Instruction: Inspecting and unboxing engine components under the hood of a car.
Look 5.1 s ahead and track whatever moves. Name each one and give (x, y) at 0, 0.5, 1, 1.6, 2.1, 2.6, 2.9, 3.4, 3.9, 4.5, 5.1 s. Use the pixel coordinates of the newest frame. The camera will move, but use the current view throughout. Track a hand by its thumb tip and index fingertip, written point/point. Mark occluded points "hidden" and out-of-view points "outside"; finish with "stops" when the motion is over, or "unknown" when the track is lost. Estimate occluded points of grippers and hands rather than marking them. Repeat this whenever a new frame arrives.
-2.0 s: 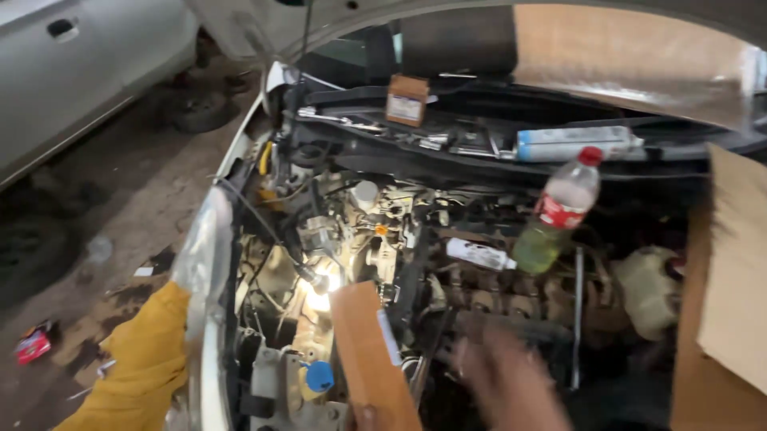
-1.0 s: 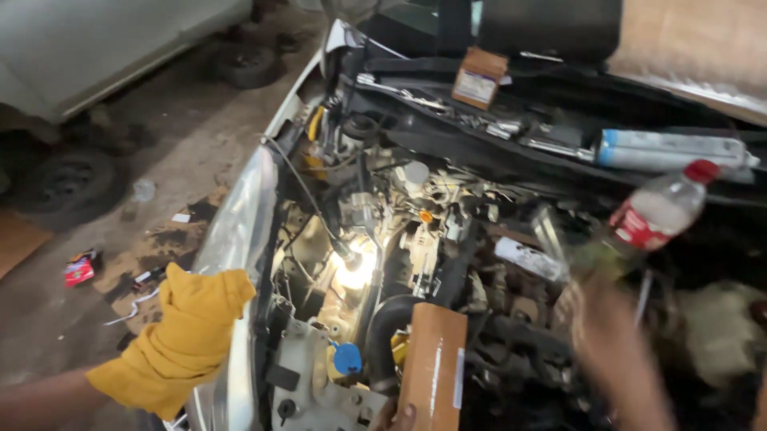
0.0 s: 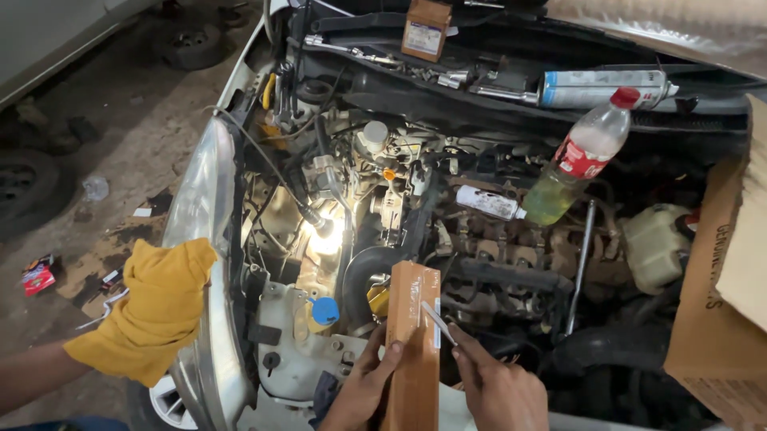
long brown cardboard box: (413, 359) (412, 362) (412, 367) (411, 381) (412, 379) (432, 377) (435, 365) (434, 373) (431, 377) (429, 385) (431, 372)
silver utility knife: (443, 330) (446, 416) (463, 340) (441, 403) outside (470, 366) (467, 357) (463, 361) (464, 371) (494, 388) (450, 347)
left hand: (397, 345)/(397, 325) (400, 343)/(397, 325) (396, 342)/(395, 322) (398, 337)/(392, 320) (394, 338)/(388, 323) (421, 365)/(411, 334) (429, 413)/(417, 338) (416, 413)/(412, 346) (419, 411)/(408, 351) (377, 359)/(379, 351) (432, 322)/(405, 302)
right hand: (460, 355)/(455, 321) (451, 385)/(444, 345) (482, 371)/(480, 339) outside/(454, 402) outside (437, 380)/(440, 367) (439, 373)/(449, 359) (441, 390)/(446, 360) (436, 389)/(434, 365) (467, 396)/(469, 373) (454, 354)/(451, 339)

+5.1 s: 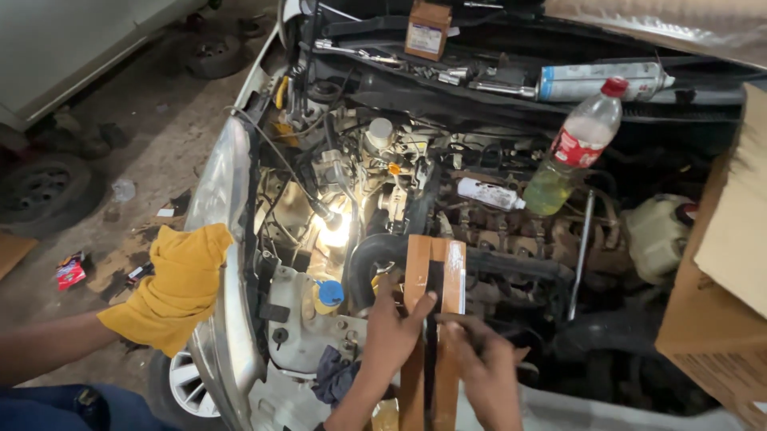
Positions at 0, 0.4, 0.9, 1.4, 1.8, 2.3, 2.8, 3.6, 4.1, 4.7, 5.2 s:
long brown cardboard box: (431, 341) (436, 340) (445, 337) (443, 337) (444, 327) (438, 317) (437, 301) (444, 301) (351, 367) hidden hidden
silver utility knife: (451, 321) (439, 305) (456, 301) (477, 302) (494, 301) (504, 248) (522, 241) hidden hidden hidden (509, 289)
translucent white plastic bag: (432, 343) (438, 334) (445, 324) (465, 292) (480, 269) (476, 248) (481, 258) (511, 257) (573, 272) (474, 341) (456, 328)
left hand: (433, 295)/(409, 279) (429, 283)/(409, 271) (423, 275)/(414, 273) (429, 282)/(433, 285) (430, 285)/(428, 274) (431, 270)/(435, 253) (428, 255)/(435, 245) (437, 251)/(434, 239) (333, 355)/(337, 330) (309, 365)/(318, 351) (461, 319)/(456, 316)
right hand: (454, 326)/(452, 314) (441, 323)/(453, 300) (462, 317)/(469, 310) (456, 323)/(460, 323) (460, 316)/(463, 316) (477, 259)/(504, 247) (505, 235)/(507, 233) (497, 258)/(498, 255) (605, 236)/(592, 234) (472, 313)/(473, 322) (476, 298)/(474, 316)

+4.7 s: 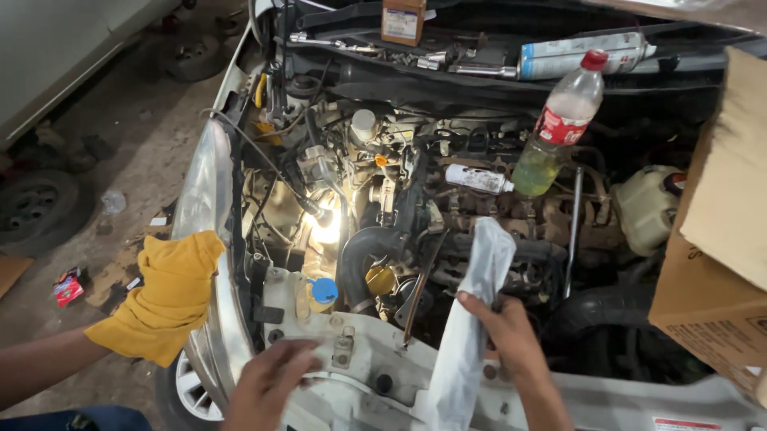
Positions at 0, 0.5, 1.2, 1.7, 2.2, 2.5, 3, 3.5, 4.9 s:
silver utility knife: hidden (501, 270) (521, 262) (510, 274) (499, 288) (474, 278) (507, 272) (538, 266) (466, 303)
translucent white plastic bag: (470, 323) (452, 313) (460, 313) (462, 307) (460, 303) (464, 298) (460, 288) (464, 285) (461, 279)
left hand: (308, 360)/(316, 346) (455, 303)/(451, 300) (441, 298)/(431, 294) (452, 290)/(441, 277) (444, 253)/(422, 259) (453, 249)/(451, 246) (449, 249)/(451, 238) (446, 238)/(443, 234) (435, 253)/(429, 233)
right hand: (466, 296)/(468, 305) (468, 281)/(468, 299) (494, 258)/(494, 262) (486, 327)/(493, 342) (498, 306)/(508, 271) (480, 294)/(473, 273) (485, 340)/(472, 319) (502, 284)/(526, 283) (451, 320)/(465, 310)

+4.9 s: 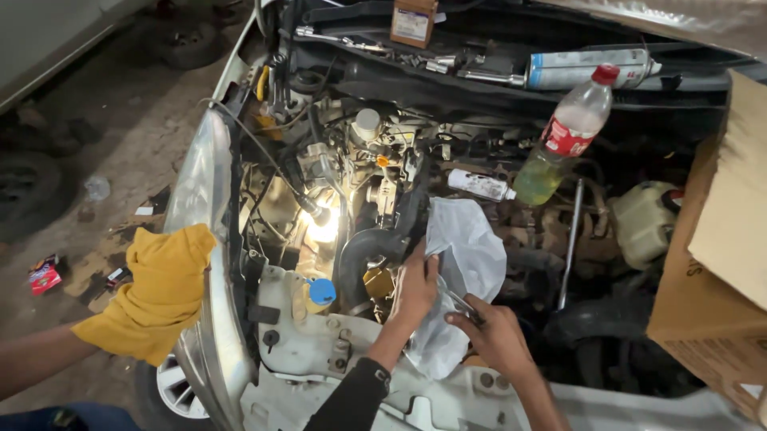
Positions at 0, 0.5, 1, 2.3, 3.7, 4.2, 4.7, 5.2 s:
silver utility knife: (463, 305) (518, 302) (470, 280) (536, 265) (497, 327) (468, 341) stops
translucent white plastic bag: (458, 281) (458, 285) (463, 253) (445, 259) hidden hidden hidden hidden
black curved chain guide: hidden hidden hidden (503, 277) (482, 307) (449, 338) (455, 327) (458, 328)
straight grey metal chain guide: hidden hidden hidden (397, 327) (434, 288) stops
left hand: (433, 255)/(428, 235) (429, 243)/(428, 234) (434, 231)/(429, 218) (401, 282)/(395, 276) outside/(457, 425) (452, 308)/(450, 310) (462, 303)/(454, 315) (446, 300)/(442, 323)
right hand: (447, 322)/(461, 313) (489, 312)/(496, 311) (458, 298)/(453, 291) (519, 283)/(508, 285) (482, 340)/(482, 339) (455, 359)/(460, 362) (458, 357)/(461, 363) (461, 353)/(465, 370)

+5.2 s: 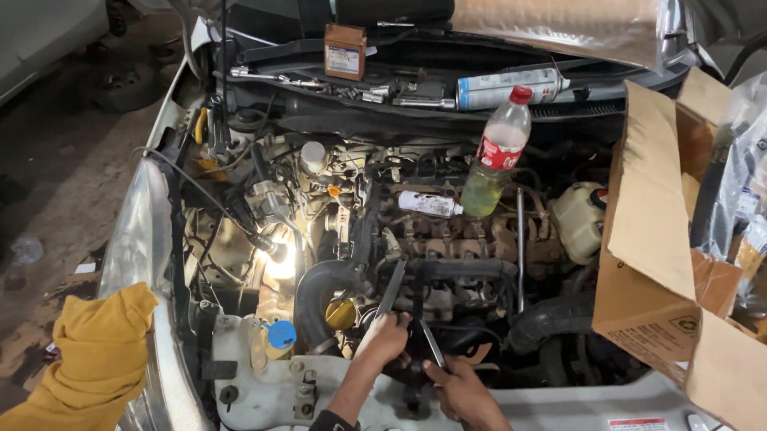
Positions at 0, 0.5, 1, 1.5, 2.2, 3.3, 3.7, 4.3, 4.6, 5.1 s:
silver utility knife: (434, 347) (455, 341) (456, 345) (414, 349) (372, 342) (366, 341) (376, 335) (457, 349) (508, 339) (567, 392)
black curved chain guide: (416, 338) (415, 336) (411, 318) stops
small brown cardboard box: (715, 285) (715, 285) (715, 285) (691, 270) (690, 274) (683, 281) (616, 322) (484, 404) (507, 411) (500, 403)
left hand: (407, 312)/(406, 335) (405, 315)/(398, 329) (467, 360)/(466, 362) (418, 333)/(427, 344) (370, 328)/(383, 337) (363, 324)/(377, 331) (381, 319)/(394, 330) (466, 364)/(469, 356) (507, 344)/(518, 340) outside/(487, 373)
right hand: (425, 362)/(431, 378) (450, 354)/(452, 356) (463, 373)/(459, 353) (689, 280)/(692, 262) (678, 289)/(687, 264) (669, 271)/(689, 270) (625, 406)/(628, 371) (468, 411)/(477, 342) (498, 395)/(504, 366) (572, 419)/(565, 381)

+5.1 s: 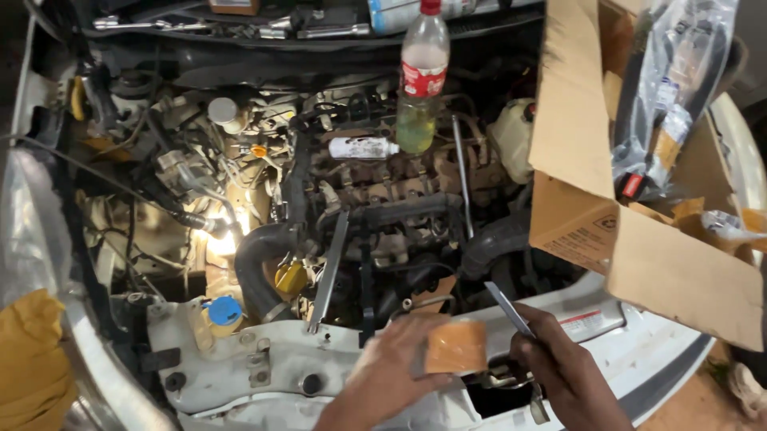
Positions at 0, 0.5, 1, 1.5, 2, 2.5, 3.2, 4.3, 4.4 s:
silver utility knife: (518, 321) (339, 362) (338, 361) (353, 380) (369, 367) (385, 353) (401, 328) (385, 343) (379, 357)
small brown cardboard box: (455, 347) (306, 372) (311, 376) (316, 379) (334, 387) (330, 381) (347, 314) (317, 356) (311, 365)
left hand: (446, 385)/(440, 320) (286, 400)/(303, 329) (289, 402)/(311, 338) (292, 399)/(315, 335) (301, 415)/(327, 327) (325, 404)/(342, 330) (345, 332)/(301, 288) (278, 367)/(273, 328) (287, 376)/(275, 326)
right hand: (525, 346)/(515, 310) (378, 390)/(346, 350) (381, 391)/(336, 349) (408, 412)/(364, 364) (380, 388)/(382, 343) (357, 386)/(366, 357) (381, 320)/(385, 304) (366, 345)/(365, 337) (362, 350)/(364, 334)

